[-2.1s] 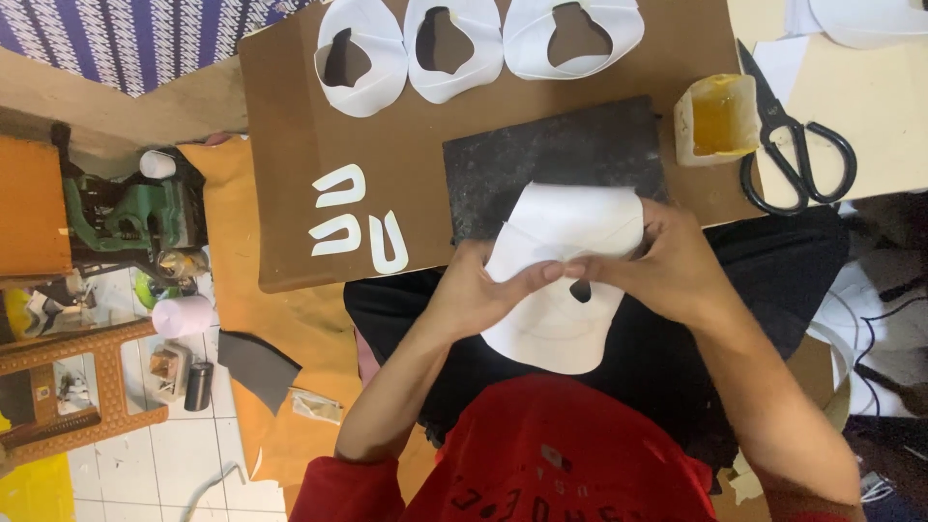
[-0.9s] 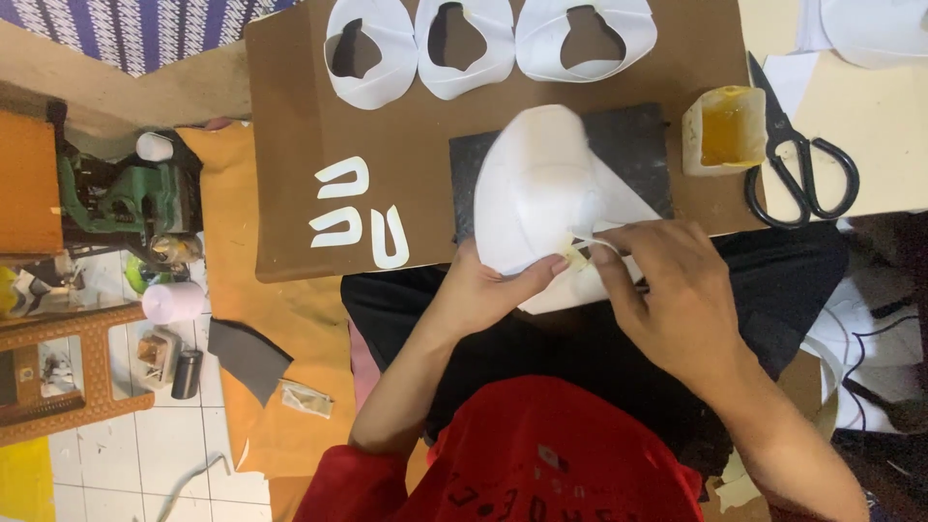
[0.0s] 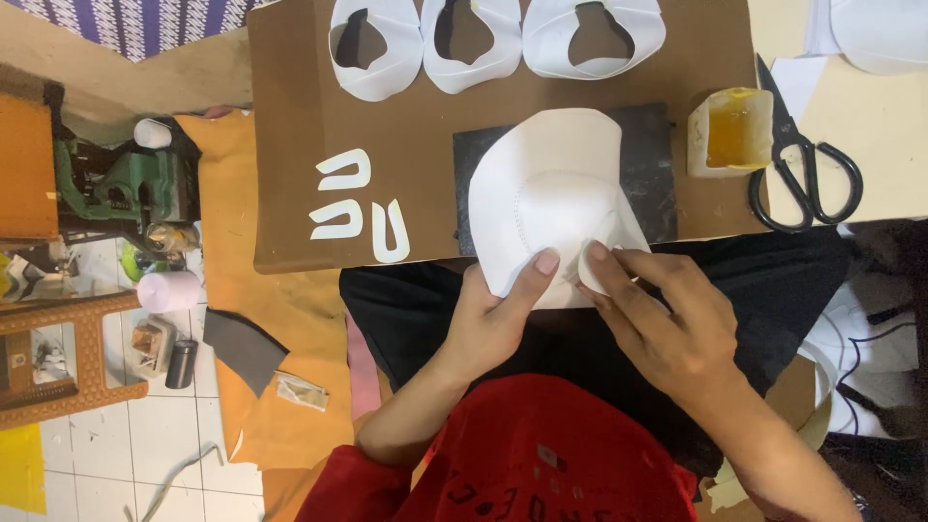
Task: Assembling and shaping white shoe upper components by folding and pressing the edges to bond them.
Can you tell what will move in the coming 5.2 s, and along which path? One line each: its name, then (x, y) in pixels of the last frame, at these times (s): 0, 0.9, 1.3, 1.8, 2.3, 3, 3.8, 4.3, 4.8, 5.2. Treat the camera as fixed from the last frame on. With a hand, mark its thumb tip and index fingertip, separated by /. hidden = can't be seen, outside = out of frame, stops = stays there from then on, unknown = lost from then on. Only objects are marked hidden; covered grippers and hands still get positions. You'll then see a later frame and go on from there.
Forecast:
white shoe upper with eyelet trim: (554, 207) (559, 218) (554, 218) (549, 217) (542, 203) (555, 217) (557, 231) (542, 195) (543, 192) (546, 210)
left hand: (544, 264)/(560, 254) (581, 224)/(549, 219) (558, 217)/(540, 234) (566, 224)/(542, 233) (545, 217)/(534, 237) (566, 214)/(550, 225) (576, 237)/(552, 211) (561, 217)/(532, 189) (558, 209)/(532, 180) (564, 226)/(546, 191)
right hand: (598, 272)/(591, 253) (583, 243)/(592, 228) (575, 229)/(581, 216) (573, 230)/(579, 219) (575, 238)/(578, 228) (583, 241)/(581, 225) (587, 251)/(585, 232) (593, 249)/(595, 233) (585, 245)/(591, 245) (587, 256)/(586, 261)

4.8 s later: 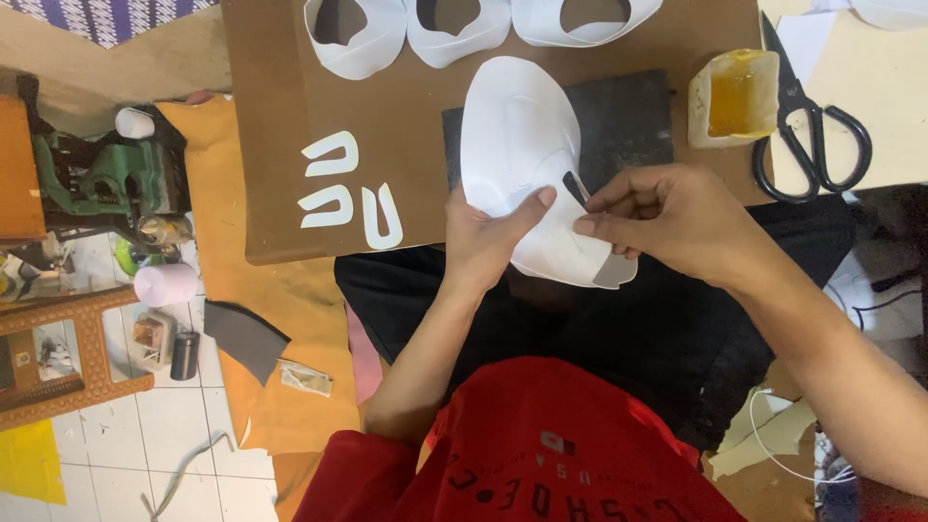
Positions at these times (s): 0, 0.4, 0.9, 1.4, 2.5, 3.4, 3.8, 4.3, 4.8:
white shoe upper with eyelet trim: (532, 174) (536, 193) (508, 162) (494, 157) (514, 169) (485, 182) (564, 205) (563, 185) (550, 185)
left hand: (548, 192)/(521, 161) (555, 210)/(536, 173) (541, 192)/(514, 162) (539, 186)/(483, 149) (518, 205)/(509, 197) (455, 193)/(459, 169) (519, 236)/(545, 193) (559, 236)/(524, 181) (539, 223)/(513, 183)
right hand: (578, 229)/(585, 228) (580, 240)/(580, 245) (582, 237)/(588, 255) (562, 231)/(579, 251) (534, 228)/(546, 243) (596, 210)/(590, 200) (670, 125)/(692, 73) (565, 195)/(592, 179) (557, 219)/(573, 195)

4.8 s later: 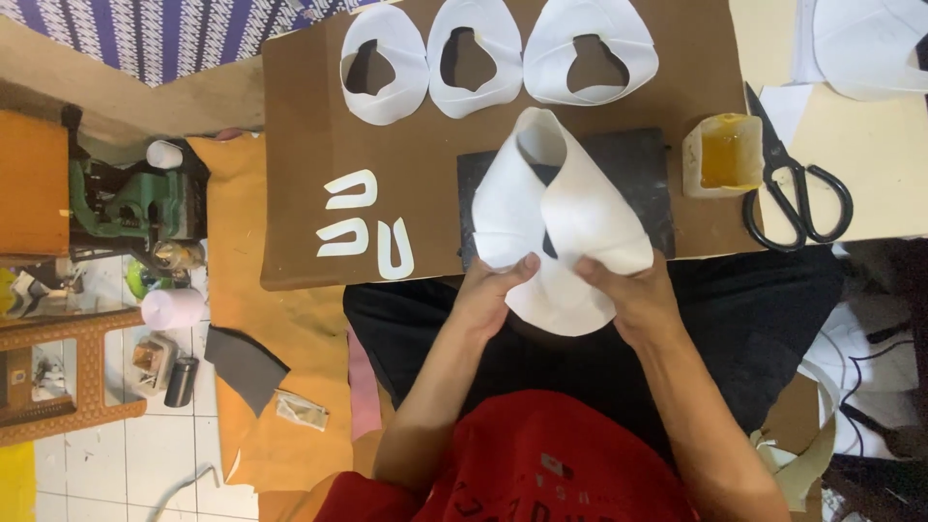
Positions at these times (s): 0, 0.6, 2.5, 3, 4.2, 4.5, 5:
white shoe upper with eyelet trim: (560, 222) (573, 243) (608, 199) (623, 178) outside outside (878, 4)
left hand: (549, 256)/(525, 219) (556, 243)/(550, 243) (580, 261)/(564, 267) (571, 247)/(574, 269) (888, 9)/(840, 32) (854, 14)/(809, 29) (669, 94)/(675, 82)
right hand: (567, 251)/(580, 232) (557, 285)/(577, 258) (581, 219)/(610, 188) (595, 194)/(628, 177) outside (902, 101)/outside (870, 84)/(887, 61)

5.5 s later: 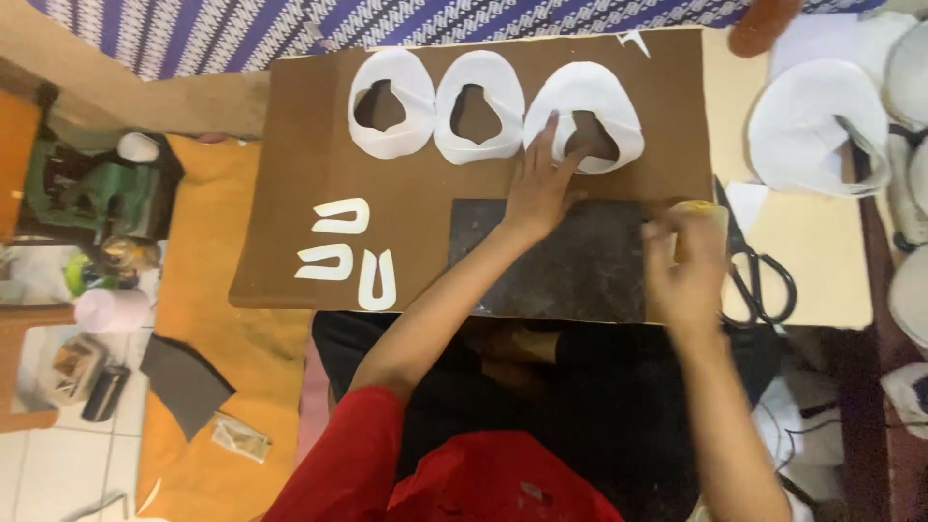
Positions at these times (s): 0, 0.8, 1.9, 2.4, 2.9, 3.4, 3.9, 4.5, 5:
white shoe upper: (583, 120) (551, 241) (557, 247) (565, 241) (565, 253) (612, 280) (623, 295) (627, 297) (619, 293)
white U-shaped eyelet piece: (377, 280) (377, 280) (571, 351) (593, 364) (609, 349) (581, 352) (578, 366) stops
left hand: (580, 183)/(580, 152) (529, 309)/(527, 278) (548, 282)/(552, 271) (554, 228)/(520, 200) (569, 231)/(547, 196) (607, 269)/(608, 264) (590, 305)/(593, 308) stops
right hand: (659, 228)/(665, 216) (574, 248)/(608, 233) (543, 347)/(551, 320) (605, 347)/(603, 348) (631, 332)/(622, 331) (602, 343)/(605, 339) (603, 359)/(606, 360) stops

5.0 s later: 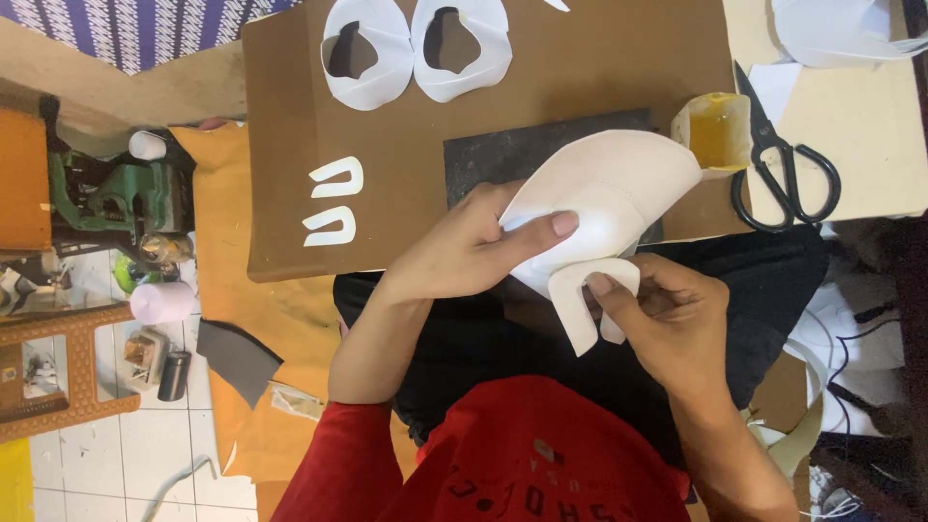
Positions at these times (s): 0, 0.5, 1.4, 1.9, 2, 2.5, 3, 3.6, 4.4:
white shoe upper: (594, 203) (578, 249) (587, 235) (584, 235) (578, 233) (560, 243) (569, 250) (571, 269) (578, 274)
white U-shaped eyelet piece: (592, 297) (600, 302) (638, 295) (644, 293) (638, 296) (617, 289) (606, 290) (595, 304) (589, 311)
left hand: (555, 225)/(569, 232) (461, 240)/(579, 229) (565, 295)/(523, 296) (575, 282)/(519, 296) (576, 280)/(530, 296) (566, 281)/(527, 277) (561, 294)/(535, 282) (551, 321)/(534, 309) (567, 316)/(563, 275)
right hand: (593, 281)/(601, 283) (576, 301)/(598, 297) (603, 296)/(620, 274) (597, 282)/(628, 283) (592, 283)/(626, 282) (582, 291)/(603, 275) (598, 294)/(617, 281) (605, 309)/(634, 308) (617, 294)/(622, 266)

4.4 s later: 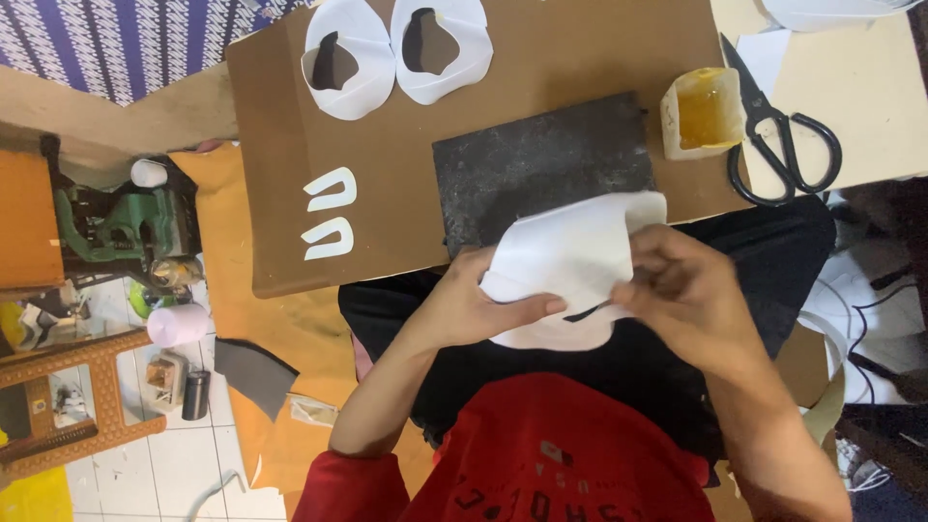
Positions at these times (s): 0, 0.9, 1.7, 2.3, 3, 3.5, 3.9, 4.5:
white shoe upper: (568, 271) (572, 277) (565, 276) (539, 234) (521, 213) (517, 216) (543, 209) (538, 228)
white U-shaped eyelet piece: (583, 307) (600, 301) (574, 280) (587, 251) (566, 253) (564, 271) (582, 270) (582, 281)
left hand: (559, 315)/(553, 274) (568, 299)/(567, 225) (575, 262)/(556, 261) (452, 199)/(517, 202) (521, 248)/(531, 199) (534, 251)/(526, 212) (530, 229)/(540, 231) (545, 251)/(532, 248)
right hand: (610, 287)/(614, 259) (610, 264)/(633, 280) (565, 291)/(573, 249) (575, 289)/(593, 246) (578, 269)/(564, 250) (560, 311)/(557, 261) (571, 236)/(581, 223) (558, 249)/(568, 243)

